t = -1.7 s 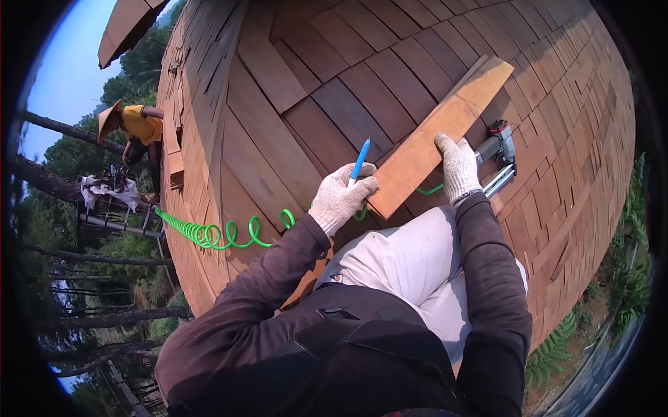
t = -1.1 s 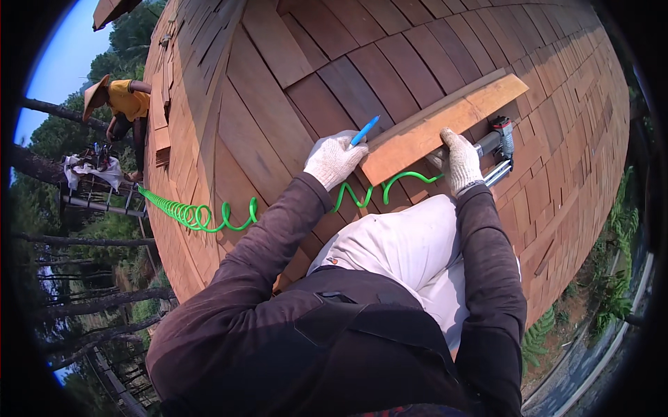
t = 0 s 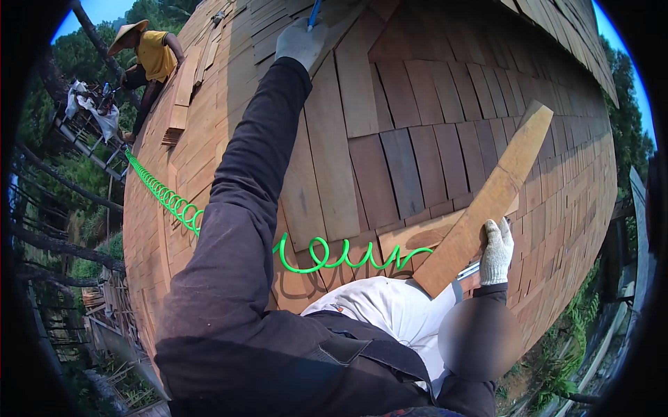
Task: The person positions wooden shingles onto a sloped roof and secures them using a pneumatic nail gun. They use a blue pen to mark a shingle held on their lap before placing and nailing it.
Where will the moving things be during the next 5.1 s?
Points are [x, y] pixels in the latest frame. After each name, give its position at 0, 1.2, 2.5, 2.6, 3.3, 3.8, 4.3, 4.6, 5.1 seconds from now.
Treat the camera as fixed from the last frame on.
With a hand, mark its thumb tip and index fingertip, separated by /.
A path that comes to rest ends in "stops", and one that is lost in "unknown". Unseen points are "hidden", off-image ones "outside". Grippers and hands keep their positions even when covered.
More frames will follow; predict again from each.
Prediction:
long wooden shingle with a dark line: [497, 198] [391, 71] [387, 61] [388, 61] [391, 73] [379, 54] [382, 55] [385, 61] [384, 70]
blue and white pen: [312, 21] [373, 72] [372, 64] stops
left hand: [321, 23]/[316, 25] [371, 71]/[377, 62] [368, 66]/[374, 57] [366, 66]/[373, 58] [363, 62]/[373, 55] [366, 59]/[371, 47] [363, 63]/[372, 51] stops
right hand: [491, 223]/[490, 214] [398, 63]/[409, 55] [384, 144]/[404, 121] [386, 144]/[406, 119] [388, 144]/[420, 122] [382, 130]/[406, 105] [381, 128]/[406, 105] [380, 130]/[402, 110] [389, 136]/[401, 112]

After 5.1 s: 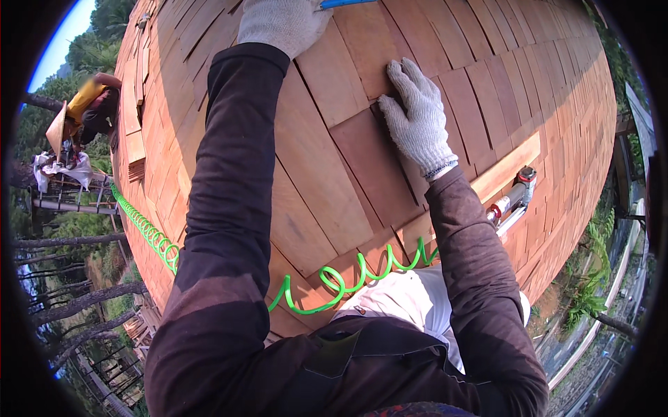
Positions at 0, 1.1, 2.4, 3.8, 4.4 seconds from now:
long wooden shingle with a dark line: [357, 13] outside stops
right hand: [386, 101]/[395, 66] [389, 82]/[399, 52] [361, 55]/[374, 24] [392, 35]/[391, 16] [369, 49]/[384, 22]

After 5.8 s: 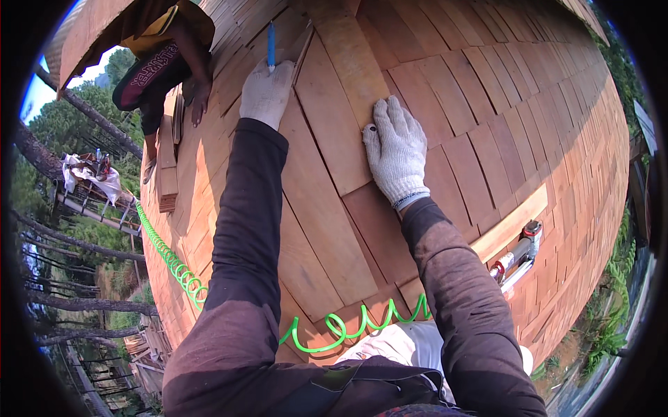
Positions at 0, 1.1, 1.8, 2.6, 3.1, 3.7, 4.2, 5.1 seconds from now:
long wooden shingle with a dark line: [353, 68] [364, 63] [353, 66] [365, 93] [371, 97] [348, 59] stops
blue and white pen: [271, 57] [255, 28] [294, 27] hidden hidden [283, 26] [298, 27] hidden
left hand: [288, 63]/[281, 64] [254, 48]/[252, 41] [303, 35]/[301, 36] [278, 23]/[280, 23] [288, 29]/[289, 25] [287, 30]/[285, 20] [298, 32]/[299, 20] [308, 20]/[311, 12]
right hand: [372, 131]/[382, 105] [360, 140]/[376, 113] [371, 134]/[382, 107] [391, 122]/[382, 105] [401, 121]/[391, 101] [363, 130]/[382, 100] stops

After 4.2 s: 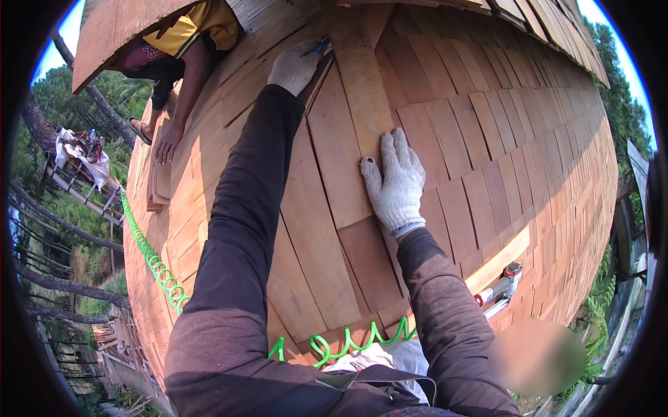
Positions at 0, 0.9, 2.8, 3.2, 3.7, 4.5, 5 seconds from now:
long wooden shingle with a dark line: [364, 92] [363, 96] [354, 93] [367, 98] [347, 92] [367, 96] [395, 115]
left hand: [316, 54]/[319, 41] [328, 43]/[332, 35] [319, 32]/[323, 24] [321, 40]/[325, 32] [308, 34]/[314, 26] [316, 62]/[315, 51] [310, 55]/[304, 41]
right hand: [369, 162]/[390, 136] [367, 163]/[389, 137] [364, 162]/[386, 136] [370, 162]/[393, 138] [361, 161]/[384, 135] [362, 167]/[393, 135] [417, 177]/[408, 153]

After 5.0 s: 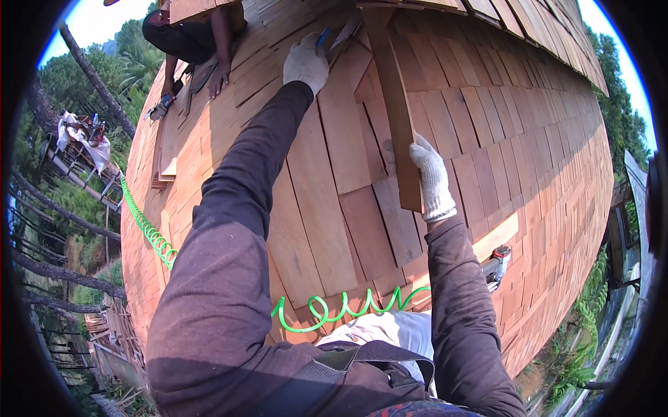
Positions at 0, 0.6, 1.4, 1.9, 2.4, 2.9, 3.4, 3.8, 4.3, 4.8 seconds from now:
long wooden shingle with a dark line: [395, 99] [423, 183] [445, 191] [488, 230] [527, 280] [526, 350] [521, 350] [524, 348] [489, 382] [476, 390]
blue and white pen: [320, 42] [312, 36] [393, 96] hidden hidden hidden [541, 360] [541, 365] outside outside
left hand: [322, 47]/[318, 35] [311, 43]/[301, 39] [399, 108]/[392, 95] [475, 202]/[489, 205] [529, 279]/[523, 271] [531, 345]/[527, 344] [526, 334]/[526, 334] [524, 335]/[527, 334] [490, 377]/[487, 371] [473, 379]/[481, 384]
right hand: [412, 150]/[404, 133] [431, 251]/[411, 232] [418, 285]/[408, 268] [435, 329]/[438, 320] [515, 320]/[511, 292] [528, 356]/[538, 338] [533, 362]/[544, 344] [537, 366]/[545, 352] [517, 412]/[528, 398] [494, 407]/[498, 400]

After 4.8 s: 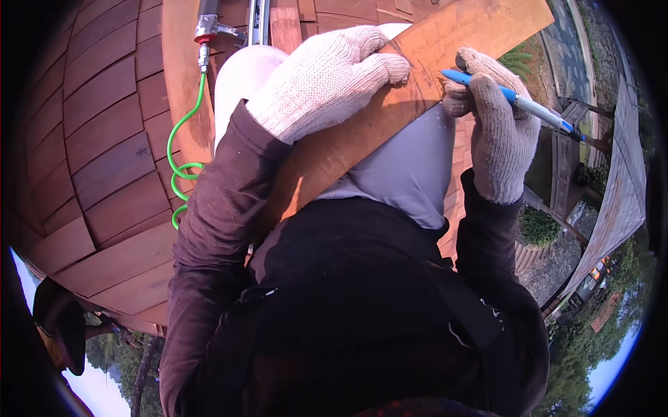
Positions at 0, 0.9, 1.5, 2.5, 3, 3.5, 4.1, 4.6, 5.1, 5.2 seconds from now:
long wooden shingle with a dark line: [409, 83] [410, 85] [410, 84] [411, 86] [344, 32] [107, 182] [131, 123] [87, 233] [106, 278] [107, 276]
blue and white pen: [514, 99] [510, 84] [509, 94] [500, 133] [521, 108] [402, 58] outside outside outside outside
left hand: [378, 79]/[403, 67] [409, 84]/[394, 51] [409, 77]/[392, 50] [395, 78]/[399, 48] [323, 21]/[322, 27] [90, 184]/[99, 173] [124, 153]/[126, 141] [59, 246]/[63, 232] [88, 315]/[84, 303] [92, 314]/[87, 302]
right hand: [481, 76]/[473, 54] [476, 61]/[470, 42] [466, 73]/[466, 54] [451, 112]/[449, 98] [493, 76]/[489, 47] [346, 42]/[321, 15] [109, 28]/[108, 12] outside outside outside

